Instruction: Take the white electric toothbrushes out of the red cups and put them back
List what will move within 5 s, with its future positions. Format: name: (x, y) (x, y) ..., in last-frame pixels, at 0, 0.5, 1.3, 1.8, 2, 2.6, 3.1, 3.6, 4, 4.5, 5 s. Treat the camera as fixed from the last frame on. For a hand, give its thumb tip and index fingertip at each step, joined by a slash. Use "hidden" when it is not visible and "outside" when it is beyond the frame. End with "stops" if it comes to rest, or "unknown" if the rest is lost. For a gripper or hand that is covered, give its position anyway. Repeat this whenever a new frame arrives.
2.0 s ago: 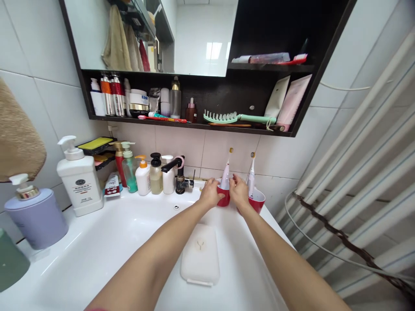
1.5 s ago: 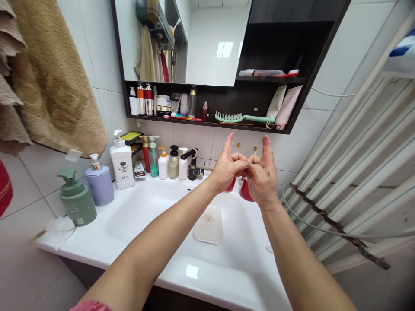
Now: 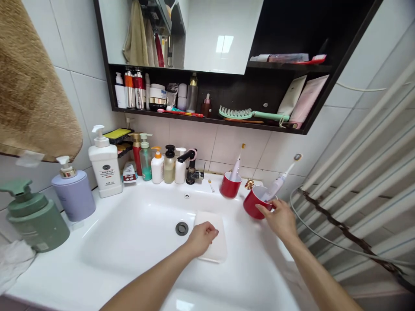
red cup with gold ornament: (257, 204) (215, 229) (214, 226) (210, 222) stops
Hello Kitty electric toothbrush: (273, 190) (210, 212) (226, 192) (222, 246) (221, 236) (224, 244) (228, 243) (213, 228) (213, 227) (231, 247) (231, 247)
white toothbrush head with yellow bristles: (292, 164) (206, 180) (241, 155) (236, 190) (240, 191) (239, 193) (244, 188) (207, 184) (207, 184) (244, 198) (246, 197)
left hand: (217, 232)/(216, 236) (211, 226)/(209, 211) (207, 214)/(206, 206) (217, 223)/(230, 242) (221, 226)/(225, 242) (222, 225)/(227, 245) (222, 228)/(227, 244) (203, 212)/(217, 225) (202, 210)/(217, 223) (224, 234)/(233, 254) (225, 235)/(232, 253)
right hand: (258, 204)/(263, 207) (216, 231)/(218, 231) (225, 188)/(224, 182) (233, 201)/(224, 201) (234, 200)/(228, 202) (234, 201)/(232, 204) (238, 194)/(236, 196) (206, 186)/(206, 187) (207, 183)/(209, 182) (243, 199)/(242, 204) (243, 200)/(244, 208)

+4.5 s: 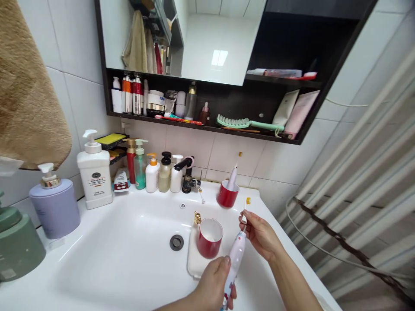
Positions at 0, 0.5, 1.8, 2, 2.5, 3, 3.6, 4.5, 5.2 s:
red cup with gold ornament: (209, 238) (209, 238) (209, 238) (209, 238) (209, 238) (215, 241) (263, 212) (259, 204) (259, 204)
red cup with gold ornament: (227, 194) (227, 194) (227, 194) (227, 194) (227, 194) (227, 194) (227, 194) (234, 203) (224, 256)
Hello Kitty electric toothbrush: (233, 266) (234, 266) (228, 265) (226, 255) (218, 246) (220, 224) (265, 192) (260, 187) (260, 187)
pale pink and blue electric toothbrush: (232, 179) (232, 179) (232, 179) (232, 179) (232, 179) (232, 179) (232, 179) (233, 186) (228, 220)
white toothbrush head with yellow bristles: (246, 210) (249, 209) (244, 207) (247, 207) (234, 193) (226, 190) (272, 168) (266, 165) (266, 165)
white toothbrush head with yellow bristles: (239, 159) (239, 159) (239, 159) (239, 159) (239, 159) (239, 159) (239, 159) (242, 164) (247, 186)
left hand: (227, 252)/(236, 273) (228, 252)/(235, 273) (220, 242)/(233, 268) (227, 244)/(228, 261) (214, 226)/(225, 243) (217, 246)/(218, 242) (266, 213)/(263, 210) (229, 206)/(231, 202) (217, 256)/(222, 241)
right hand: (245, 211)/(244, 216) (245, 213)/(246, 221) (238, 214)/(235, 222) (238, 213)/(235, 221) (224, 225)/(219, 223) (220, 215)/(217, 213) (264, 190)/(259, 188) (253, 188)/(253, 181) (230, 213)/(229, 206)

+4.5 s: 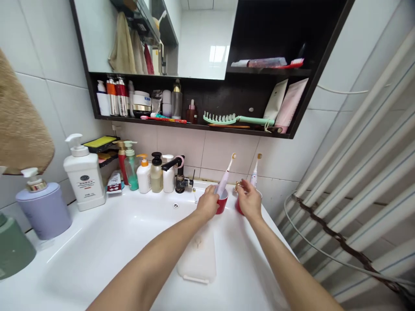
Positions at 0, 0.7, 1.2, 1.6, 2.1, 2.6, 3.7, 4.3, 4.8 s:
red cup with gold ornament: (220, 202) (202, 256) (189, 239) stops
pale pink and blue electric toothbrush: (222, 184) (210, 222) (199, 255) (202, 260) (202, 265) (193, 253) (203, 260) (204, 263) (206, 265)
white toothbrush head with yellow bristles: (231, 162) (231, 185) (219, 194) (226, 199) (225, 201) (213, 201) (225, 199) (228, 204) (229, 205)
left hand: (217, 205)/(219, 201) (198, 256)/(204, 241) (199, 232)/(211, 249) (203, 233)/(212, 255) (201, 232)/(214, 260) (192, 225)/(203, 245) (200, 238)/(212, 260) (204, 238)/(213, 260) (207, 243)/(214, 263)
right hand: (239, 186)/(241, 179) (211, 213)/(213, 205) (217, 208)/(211, 205) (220, 208)/(218, 211) (220, 208)/(219, 213) (213, 204)/(213, 204) (223, 204)/(223, 205) (224, 207)/(226, 212) (224, 207)/(226, 212)

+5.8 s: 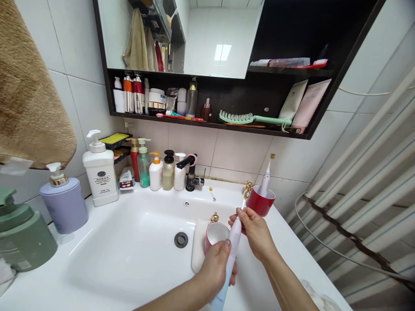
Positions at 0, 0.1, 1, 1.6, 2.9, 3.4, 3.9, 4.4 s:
red cup with gold ornament: (261, 200) (261, 200) (261, 200) (261, 200) (261, 200) (261, 200) (261, 200) (269, 222)
red cup with gold ornament: (216, 236) (216, 236) (216, 236) (229, 242) (234, 194) stops
Hello Kitty electric toothbrush: (265, 184) (265, 184) (265, 184) (265, 184) (265, 184) (265, 184) (265, 184) (272, 198)
pale pink and blue electric toothbrush: (229, 259) (229, 260) (223, 248) (232, 220) (238, 177) stops
white toothbrush head with yellow bristles: (246, 197) (246, 197) (233, 187) (238, 186) (239, 155) stops
left hand: (229, 237)/(235, 257) (229, 237)/(233, 256) (222, 223)/(231, 241) (226, 241)/(229, 237) (241, 177)/(230, 158) (252, 165)/(258, 172) (230, 189)/(238, 221) (227, 232)/(225, 245)
right hand: (237, 208)/(238, 215) (238, 208)/(237, 215) (227, 216)/(226, 219) (230, 209)/(227, 207) (251, 178)/(263, 161) (303, 182)/(279, 174) (265, 186)/(264, 196) (270, 218)/(273, 221)

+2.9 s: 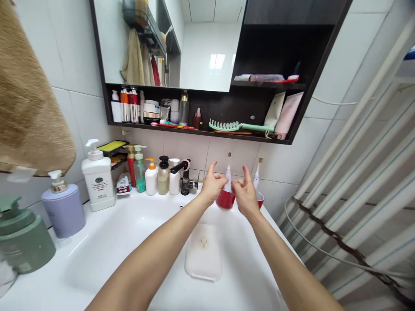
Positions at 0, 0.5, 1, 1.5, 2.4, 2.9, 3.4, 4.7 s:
red cup with gold ornament: (259, 200) (259, 200) (259, 200) (255, 222) (204, 249) (200, 232) stops
Hello Kitty electric toothbrush: (255, 182) (255, 182) (255, 182) (258, 200) (199, 220) (205, 267) stops
white toothbrush head with yellow bristles: (259, 165) (259, 165) (259, 165) (261, 172) (190, 171) (220, 204) (223, 205) (226, 210)
left hand: (227, 180)/(217, 163) (223, 170)/(232, 176) (214, 192)/(221, 220) (214, 231)/(213, 244) (195, 201)/(196, 198) (209, 234)/(217, 245) (208, 233)/(216, 252) (210, 235)/(215, 255)
right hand: (235, 181)/(247, 165) (264, 184)/(248, 178) (248, 188)/(248, 197) (256, 218)/(258, 220) (211, 251)/(211, 250) (217, 214)/(212, 216) (219, 215)/(217, 217) (220, 216)/(219, 219)

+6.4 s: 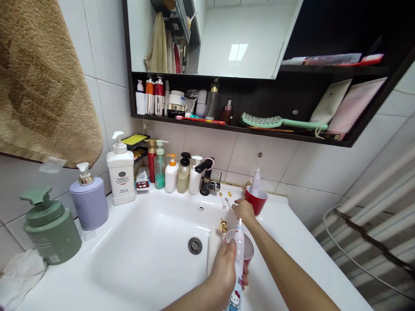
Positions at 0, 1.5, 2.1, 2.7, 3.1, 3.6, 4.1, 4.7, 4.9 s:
red cup with gold ornament: (245, 248) (245, 248) (245, 248) (249, 264) (268, 261) (302, 225) (293, 218) stops
red cup with gold ornament: (255, 200) (255, 200) (255, 200) (255, 200) (255, 200) (255, 200) (263, 205) (249, 263) (249, 266)
Hello Kitty electric toothbrush: (238, 268) (255, 295) (256, 264) (261, 240) (275, 247) (287, 217) (295, 197) stops
pale pink and blue electric toothbrush: (255, 182) (255, 182) (255, 182) (255, 182) (255, 182) (255, 182) (260, 184) (242, 228) (257, 225)
white toothbrush head with yellow bristles: (231, 199) (281, 229) (294, 229) (314, 205) (299, 208) (302, 186) (304, 172) stops
white toothbrush head with yellow bristles: (259, 161) (259, 161) (259, 161) (259, 161) (259, 161) (259, 161) (264, 162) (251, 190) (281, 181)
left hand: (234, 236)/(245, 254) (254, 256)/(261, 279) (255, 257)/(256, 271) (242, 262)/(242, 247) (260, 264)/(265, 261) (300, 224)/(301, 221) (265, 207)/(267, 200) (245, 268)/(249, 259) (244, 272)/(249, 260)
right hand: (235, 208)/(233, 207) (261, 232)/(257, 242) (265, 230)/(257, 238) (273, 217)/(265, 211) (275, 220)/(267, 216) unknown

